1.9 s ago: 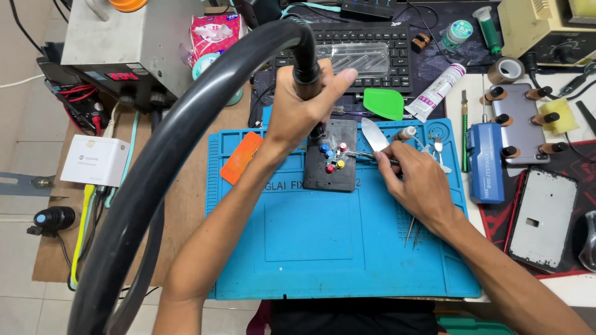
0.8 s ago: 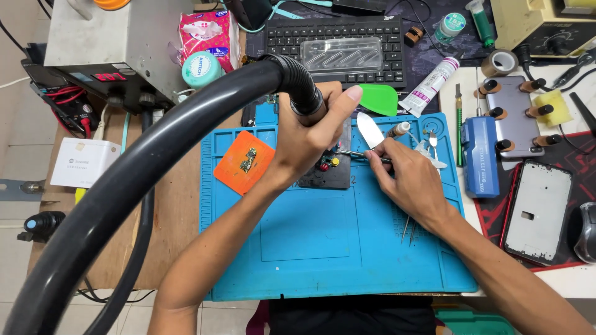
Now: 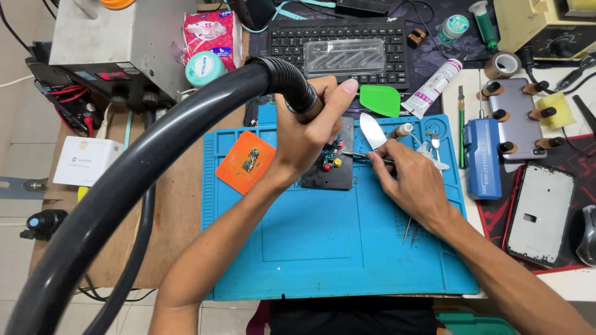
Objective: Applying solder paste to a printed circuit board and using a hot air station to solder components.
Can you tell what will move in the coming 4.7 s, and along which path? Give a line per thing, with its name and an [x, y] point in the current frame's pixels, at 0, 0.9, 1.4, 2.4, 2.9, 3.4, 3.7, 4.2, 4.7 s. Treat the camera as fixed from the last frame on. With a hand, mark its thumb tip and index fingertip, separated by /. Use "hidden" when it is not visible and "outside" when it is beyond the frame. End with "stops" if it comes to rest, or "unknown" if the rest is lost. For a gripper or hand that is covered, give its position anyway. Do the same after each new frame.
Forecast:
black hot air gun with hose: [312, 116] [318, 120] [316, 119] [255, 188] [263, 192] [270, 196] [278, 196] [294, 202] [290, 211]
black metal tweezers: [369, 156] [370, 156] [374, 151] [449, 170] [440, 178] [435, 158] [446, 178] [449, 177] [443, 177]
left hand: [354, 83]/[325, 127] [364, 90]/[337, 134] [364, 89]/[337, 136] [207, 169]/[230, 199] [212, 175]/[237, 203] [222, 172]/[244, 206] [239, 169]/[260, 203] [253, 175]/[276, 209] [257, 183]/[272, 217]
right hand: [373, 154]/[377, 162] [373, 153]/[377, 161] [378, 149]/[381, 156] [457, 176]/[428, 174] [440, 182]/[420, 178] [426, 163]/[412, 164] [438, 177]/[420, 173] [435, 178]/[425, 176] [434, 177]/[416, 178]

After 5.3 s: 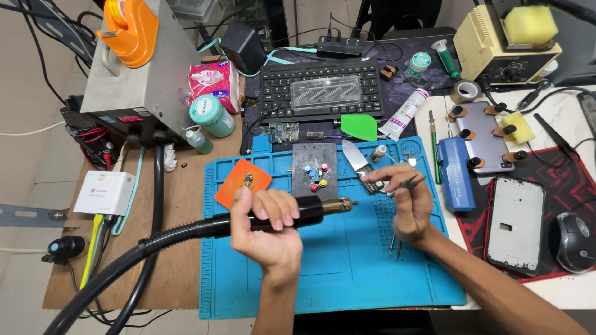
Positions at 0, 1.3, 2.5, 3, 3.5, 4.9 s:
black hot air gun with hose: [272, 216] [278, 219] [254, 216] [297, 228] [260, 214] [284, 230]
black metal tweezers: [408, 183] [411, 181] [393, 188] [410, 189] [401, 171] [394, 159]
left hand: [246, 192]/[260, 221] [256, 191]/[270, 222] [214, 199]/[237, 225] [275, 204]/[290, 231] [227, 202]/[253, 225] [261, 208]/[277, 236]
right hand: [405, 188]/[386, 193] [405, 183]/[391, 184] [392, 190]/[386, 190] [401, 192]/[392, 190] [392, 179]/[382, 180] [390, 168]/[379, 176]

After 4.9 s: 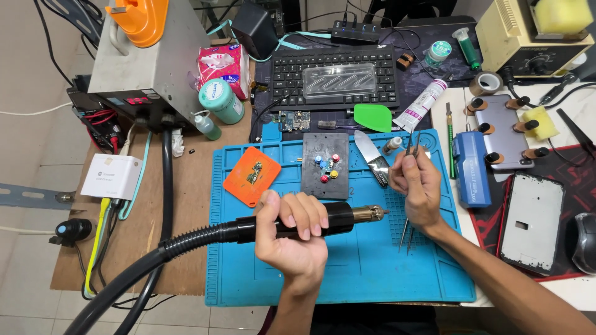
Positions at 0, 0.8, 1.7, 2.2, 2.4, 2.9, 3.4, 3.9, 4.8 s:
black hot air gun with hose: [298, 221] [286, 210] [269, 209] [280, 193] [308, 214] [270, 196] [304, 228] [262, 206] [269, 209]
black metal tweezers: [412, 152] [411, 163] [398, 170] [419, 169] [416, 162] [409, 156] [429, 151] [417, 157] [418, 158]
left hand: [275, 197]/[290, 226] [260, 185]/[274, 217] [235, 187]/[253, 217] [252, 169]/[267, 201] [293, 185]/[302, 219] [240, 173]/[258, 203] [290, 203]/[301, 232] [235, 186]/[252, 213] [242, 193]/[260, 222]
right hand: [407, 161]/[394, 169] [443, 169]/[403, 178] [413, 198]/[386, 185] [426, 202]/[408, 184] [432, 185]/[406, 175] [402, 172]/[394, 178] [409, 158]/[403, 164] [398, 168]/[401, 176] [404, 167]/[400, 177]

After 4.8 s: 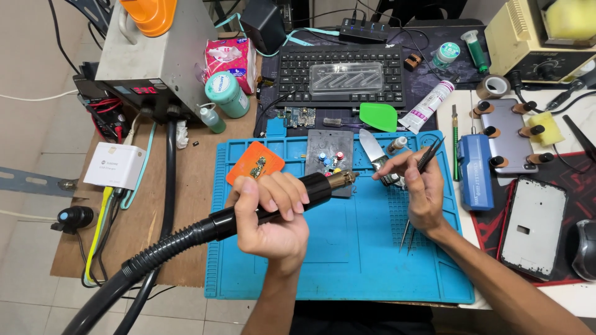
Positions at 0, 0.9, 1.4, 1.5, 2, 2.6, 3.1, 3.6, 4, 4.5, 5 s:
black hot air gun with hose: [277, 203] [289, 205] [285, 138] [296, 129] [314, 121] [317, 119] [318, 121] [319, 121] [324, 127] stops
black metal tweezers: [426, 158] [415, 158] [386, 164] [382, 163] [364, 164] stops
left hand: [250, 185]/[267, 216] [269, 182]/[282, 216] [308, 98]/[298, 146] [326, 89]/[309, 132] [351, 93]/[336, 132] [356, 97]/[334, 127] [356, 99]/[336, 131] [356, 97]/[334, 128] [362, 100]/[339, 133] [363, 99]/[337, 134] [360, 100]/[335, 131]
right hand: [412, 167]/[407, 176] [407, 162]/[397, 182] [393, 159]/[369, 167] [393, 154]/[369, 163] [370, 161]/[371, 163] [372, 162]/[374, 166] stops

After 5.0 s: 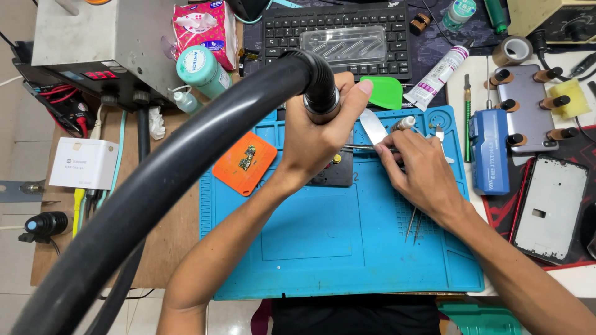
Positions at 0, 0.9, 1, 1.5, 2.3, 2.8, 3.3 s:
left hand: [369, 82]/[337, 123] [380, 89]/[345, 129] [381, 89]/[344, 128] [379, 86]/[342, 125] [367, 82]/[338, 128] [364, 81]/[338, 125] [369, 84]/[338, 125]

